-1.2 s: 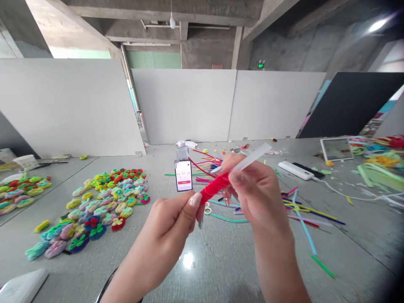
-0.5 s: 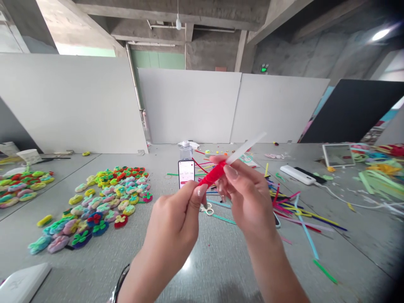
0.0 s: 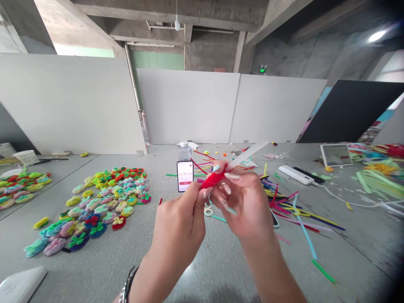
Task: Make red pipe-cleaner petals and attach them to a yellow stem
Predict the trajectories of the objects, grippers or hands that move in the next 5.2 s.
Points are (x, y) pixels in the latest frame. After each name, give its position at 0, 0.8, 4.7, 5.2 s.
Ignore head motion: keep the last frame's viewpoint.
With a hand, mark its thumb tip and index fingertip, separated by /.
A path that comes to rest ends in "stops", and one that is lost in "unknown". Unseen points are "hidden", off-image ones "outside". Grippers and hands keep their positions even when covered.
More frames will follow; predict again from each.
translucent plastic strip: (229, 167) (249, 181) hidden hidden
coiled red pipe cleaner: (213, 178) (224, 183) (175, 243) (175, 243)
left hand: (201, 192)/(201, 208) (193, 188)/(198, 187) unknown
right hand: (225, 173)/(216, 173) (203, 190)/(208, 188) (232, 172)/(232, 171) (215, 179)/(213, 173)

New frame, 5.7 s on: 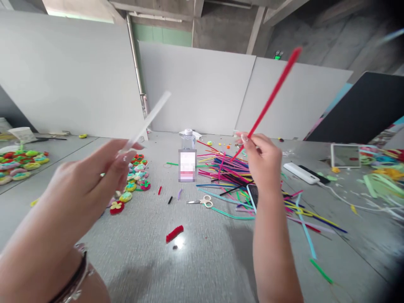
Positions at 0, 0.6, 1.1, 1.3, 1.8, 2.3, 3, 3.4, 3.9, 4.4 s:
translucent plastic strip: hidden (201, 131) (200, 134) (203, 146) (204, 156) (200, 151) (192, 142) (191, 146) (208, 143) (213, 144)
long red pipe cleaner: (260, 118) (245, 161) (236, 213) (223, 212) (214, 197) (219, 202) (237, 188) (217, 171) (231, 187) (238, 203)
right hand: (243, 139)/(235, 136) (228, 156)/(216, 164) (216, 171)/(218, 185) (185, 195)/(197, 198) (192, 161)/(195, 180) (194, 166)/(195, 190) (216, 158)/(215, 176) (208, 168)/(214, 181) (210, 170)/(221, 185) (211, 161)/(206, 157)

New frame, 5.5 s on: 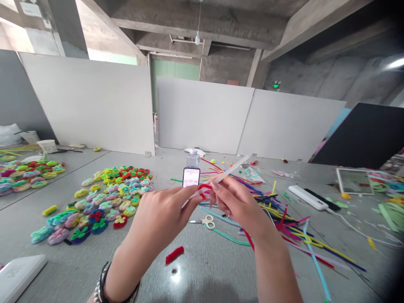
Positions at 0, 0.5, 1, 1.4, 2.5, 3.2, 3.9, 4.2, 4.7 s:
translucent plastic strip: (222, 176) (213, 177) (212, 175) (215, 175) (229, 181) (232, 175) (228, 174) (225, 176) (223, 175)
long red pipe cleaner: (230, 212) (201, 190) (198, 192) (196, 192) (208, 201) (237, 225) (239, 228) (204, 187) (204, 189)
left hand: (200, 197)/(197, 194) (195, 196)/(187, 199) (195, 196)/(179, 212) (200, 191)/(180, 216) (202, 192)/(184, 213) (202, 191)/(201, 182) (200, 194)/(198, 191) (198, 192)/(192, 196) (198, 193)/(192, 198)
right hand: (211, 183)/(210, 194) (204, 193)/(206, 202) (205, 195)/(194, 200) (208, 198)/(196, 204) (210, 206)/(204, 189) (206, 181)/(205, 183) (209, 179)/(206, 182) (204, 184)/(206, 189) (204, 184)/(206, 189)

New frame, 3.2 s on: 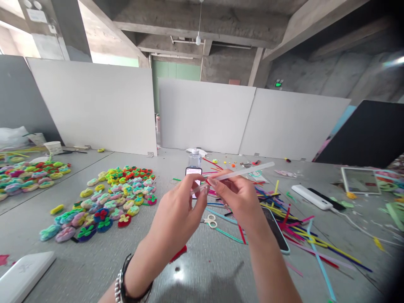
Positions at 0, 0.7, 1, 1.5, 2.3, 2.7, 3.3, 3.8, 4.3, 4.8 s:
translucent plastic strip: (234, 174) (229, 174) (227, 175) (225, 174) (233, 183) (235, 186) (233, 181) (235, 188) (241, 176) (239, 174)
long red pipe cleaner: (239, 223) (241, 226) (206, 187) (206, 188) (214, 195) (214, 202) (215, 199) (244, 222) (213, 190) (236, 218)
left hand: (204, 190)/(203, 182) (203, 193)/(200, 190) (200, 191)/(194, 195) (201, 192)/(195, 197) (210, 200)/(194, 210) (211, 205)/(198, 224) (211, 206)/(205, 225) (212, 203)/(199, 232) (210, 198)/(211, 200) (204, 197)/(203, 204)
right hand: (208, 180)/(207, 183) (211, 178)/(208, 181) (206, 183)/(208, 189) (206, 183)/(208, 188) (217, 193)/(207, 193) (217, 203)/(210, 200) (217, 197)/(215, 198) (217, 205)/(213, 203) (213, 189)/(211, 190) (212, 184)/(209, 189)

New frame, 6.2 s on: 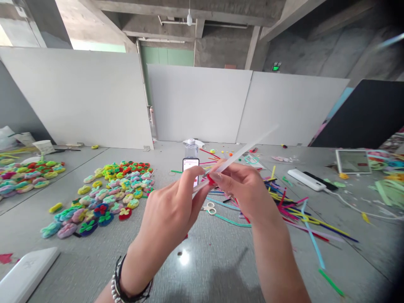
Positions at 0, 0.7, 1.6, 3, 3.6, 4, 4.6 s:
translucent plastic strip: (232, 159) (213, 160) (220, 166) (218, 166) (212, 161) (220, 167) (210, 166)
long red pipe cleaner: (211, 180) (200, 176) (211, 185) (217, 186) (205, 181) (204, 184) (209, 185)
left hand: (207, 186)/(202, 176) (201, 181)/(196, 202) (206, 183)/(194, 206) (200, 178)/(188, 212) (200, 171)/(189, 202) (213, 185)/(192, 208) (206, 180)/(184, 210)
right hand: (209, 173)/(207, 180) (204, 177)/(203, 179) (212, 179)/(201, 182) (209, 189)/(209, 187) (206, 180)/(223, 189) (214, 184)/(222, 190) (210, 187)/(224, 194)

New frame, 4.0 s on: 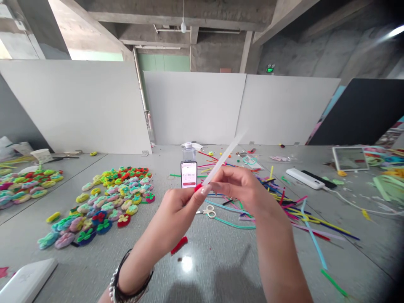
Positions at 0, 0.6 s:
translucent plastic strip: (215, 170) (204, 169)
left hand: (208, 188)/(188, 212) (199, 184)/(180, 215)

